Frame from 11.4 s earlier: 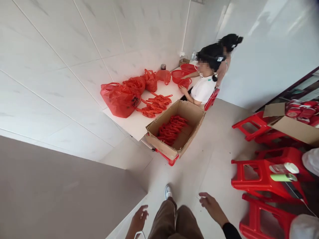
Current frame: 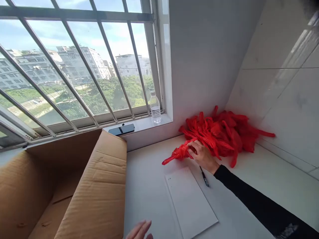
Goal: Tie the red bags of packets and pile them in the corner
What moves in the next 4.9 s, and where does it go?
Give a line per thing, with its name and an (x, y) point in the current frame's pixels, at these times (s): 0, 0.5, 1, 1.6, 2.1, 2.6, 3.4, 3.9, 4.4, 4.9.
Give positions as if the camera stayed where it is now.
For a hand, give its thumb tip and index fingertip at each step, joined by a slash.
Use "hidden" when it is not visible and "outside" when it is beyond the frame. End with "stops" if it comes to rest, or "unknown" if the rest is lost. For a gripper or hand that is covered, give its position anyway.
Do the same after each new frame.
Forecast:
small red bag of packets: (181, 153) outside outside outside outside outside outside outside outside outside
right hand: (189, 148)/(187, 148) (213, 230)/(206, 223) (217, 233)/(217, 235) outside/(198, 215) (215, 220)/(215, 224) outside/(206, 229) outside outside outside outside

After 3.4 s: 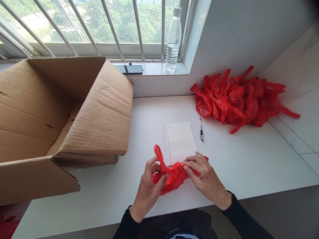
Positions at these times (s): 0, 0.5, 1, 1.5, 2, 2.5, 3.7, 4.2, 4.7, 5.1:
small red bag of packets: (173, 177) (178, 175) (183, 175) (181, 178) (180, 177) (174, 186) (171, 180) (178, 181) (182, 182) (188, 185)
left hand: (166, 172)/(161, 160) (173, 177)/(176, 173) (172, 174)/(173, 166) (157, 179)/(154, 180) (158, 188)/(155, 174) (157, 183)/(156, 177) (168, 184)/(165, 172) (166, 176)/(167, 176) (172, 183)/(172, 177) (165, 188)/(172, 178)
right hand: (188, 166)/(181, 164) (184, 173)/(182, 170) (195, 170)/(193, 169) (217, 171)/(217, 180) (217, 212)/(208, 213) (187, 197)/(189, 207) (177, 174)/(175, 176) (189, 174)/(184, 177) (198, 182)/(188, 180) (226, 174)/(217, 166)

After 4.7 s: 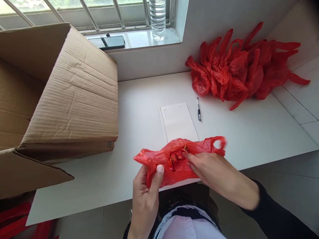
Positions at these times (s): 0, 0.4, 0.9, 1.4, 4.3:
small red bag of packets: (175, 163) (179, 166) (180, 183) hidden outside
left hand: (162, 164)/(164, 159) (153, 171)/(162, 160) (175, 186)/(181, 174) unknown
right hand: (192, 160)/(183, 159) (221, 149)/(212, 143) (194, 170)/(190, 159) unknown

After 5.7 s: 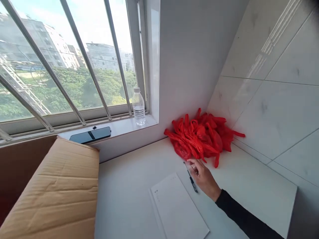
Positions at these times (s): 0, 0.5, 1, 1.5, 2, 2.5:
small red bag of packets: (181, 147) (186, 190) outside outside outside outside

